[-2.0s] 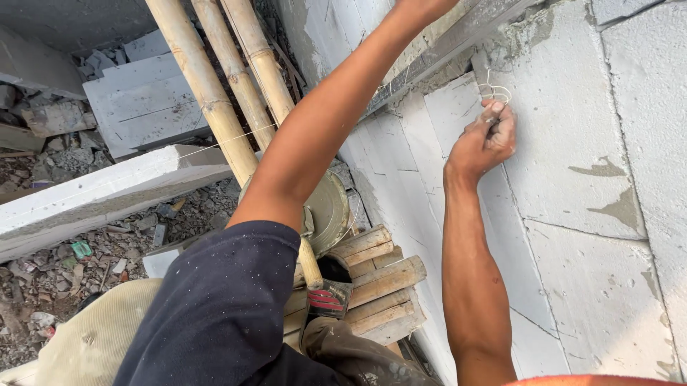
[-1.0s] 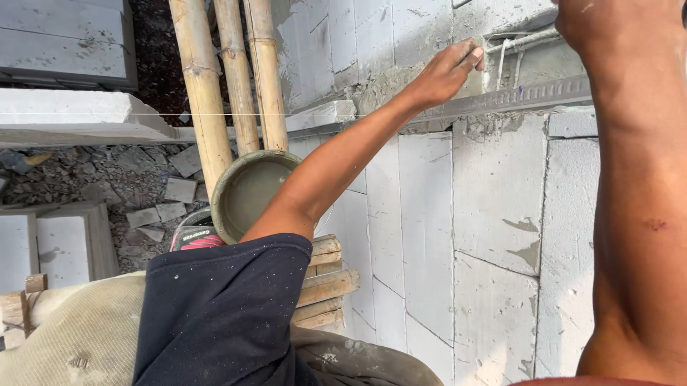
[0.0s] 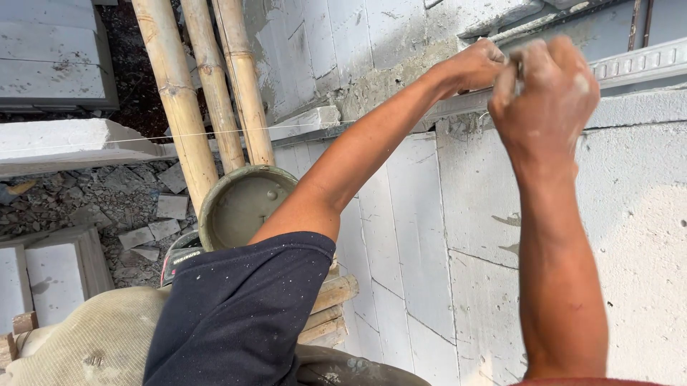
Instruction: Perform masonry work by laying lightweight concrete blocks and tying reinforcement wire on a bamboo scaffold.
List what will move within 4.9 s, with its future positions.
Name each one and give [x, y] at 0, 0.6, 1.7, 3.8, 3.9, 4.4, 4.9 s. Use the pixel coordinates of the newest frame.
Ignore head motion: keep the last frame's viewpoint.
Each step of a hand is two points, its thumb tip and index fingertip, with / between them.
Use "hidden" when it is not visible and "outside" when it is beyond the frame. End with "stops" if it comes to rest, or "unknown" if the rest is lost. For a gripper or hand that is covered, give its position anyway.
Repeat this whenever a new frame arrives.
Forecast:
white string line: [480, 115] [512, 137] [484, 151] [463, 97] [469, 102] [462, 148] [487, 163]
left hand: [514, 78]/[498, 86] [523, 72]/[513, 85] unknown
right hand: [524, 69]/[523, 69] [515, 143]/[512, 132] [481, 197]/[480, 198] [319, 158]/[323, 138] [327, 159]/[330, 142] [442, 171]/[422, 161] [480, 181]/[473, 180]

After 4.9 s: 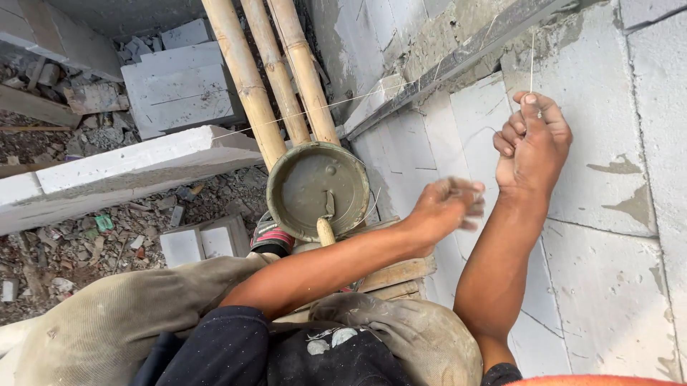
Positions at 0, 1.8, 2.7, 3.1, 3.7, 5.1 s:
white string line: [532, 70] outside outside [469, 45] [451, 153] [508, 32]
right hand: [526, 95]/[518, 97] [523, 35]/[514, 29] [515, 27]/[512, 4] [504, 48]/[500, 47] [452, 204]/[453, 205] [528, 55]/[532, 34]

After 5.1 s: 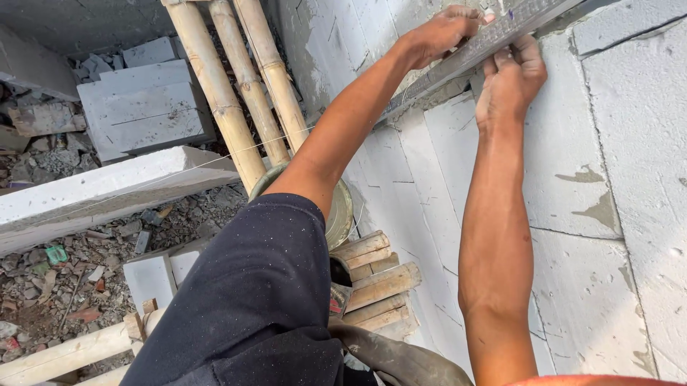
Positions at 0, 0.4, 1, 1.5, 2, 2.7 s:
white string line: [483, 27] [406, 83] [469, 136] [467, 140] [480, 124] [448, 132]
left hand: [484, 25]/[487, 41] outside/[382, 14] [442, 235]/[446, 227] [438, 181]/[447, 176] [439, 51]/[429, 50] [442, 54]/[437, 46]
right hand: [502, 47]/[505, 28] [476, 96]/[456, 100] [489, 179]/[484, 182] [482, 193]/[480, 195] [505, 168]/[508, 168] [441, 142]/[445, 136]

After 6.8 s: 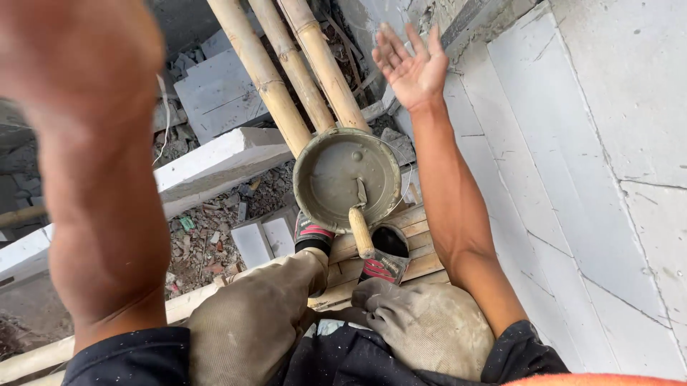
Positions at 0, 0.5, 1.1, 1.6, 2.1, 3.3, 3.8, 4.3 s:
white string line: hidden hidden [272, 144] [255, 147] [306, 92] [263, 142] [268, 139] hidden
wooden-handled trowel: [357, 207] [357, 207] [350, 201] [371, 177] [379, 168] [421, 172] [421, 187] [415, 177]
right hand: [425, 21]/[398, 19] [389, 68]/[399, 73] [349, 231]/[376, 219] [404, 216]/[416, 189] [422, 201]/[416, 180] [474, 203]/[471, 195] [449, 194]/[456, 205] [437, 202]/[444, 187]

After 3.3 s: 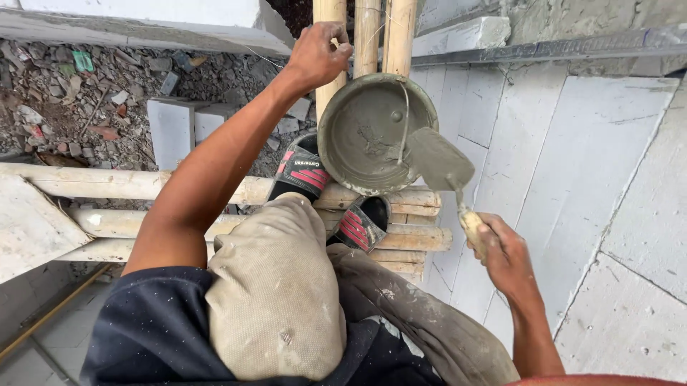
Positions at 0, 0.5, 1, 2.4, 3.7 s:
white string line: [274, 62] [287, 64] hidden [344, 67] [355, 68]
wooden-handled trowel: [457, 191] [442, 201] [426, 179] [433, 131] [437, 147]
left hand: [345, 50]/[343, 55] [363, 44]/[359, 41] unknown
right hand: [485, 237]/[480, 224] [458, 214]/[453, 223] [429, 207]/[440, 195] [397, 150]/[410, 149] [406, 164]/[423, 167]

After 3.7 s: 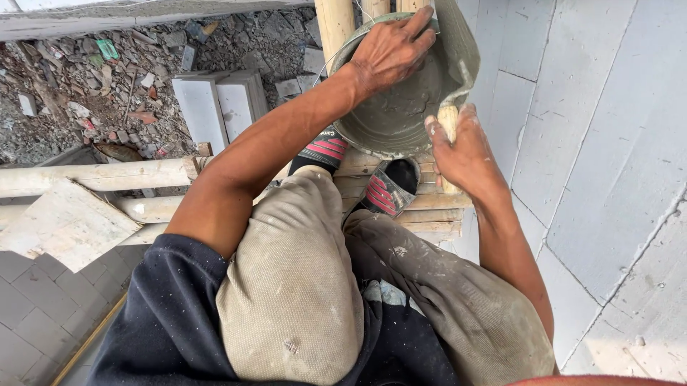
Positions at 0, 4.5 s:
wooden-handled trowel: [462, 91] [499, 80]
right hand: [428, 117]/[449, 119] [472, 100]/[474, 110]

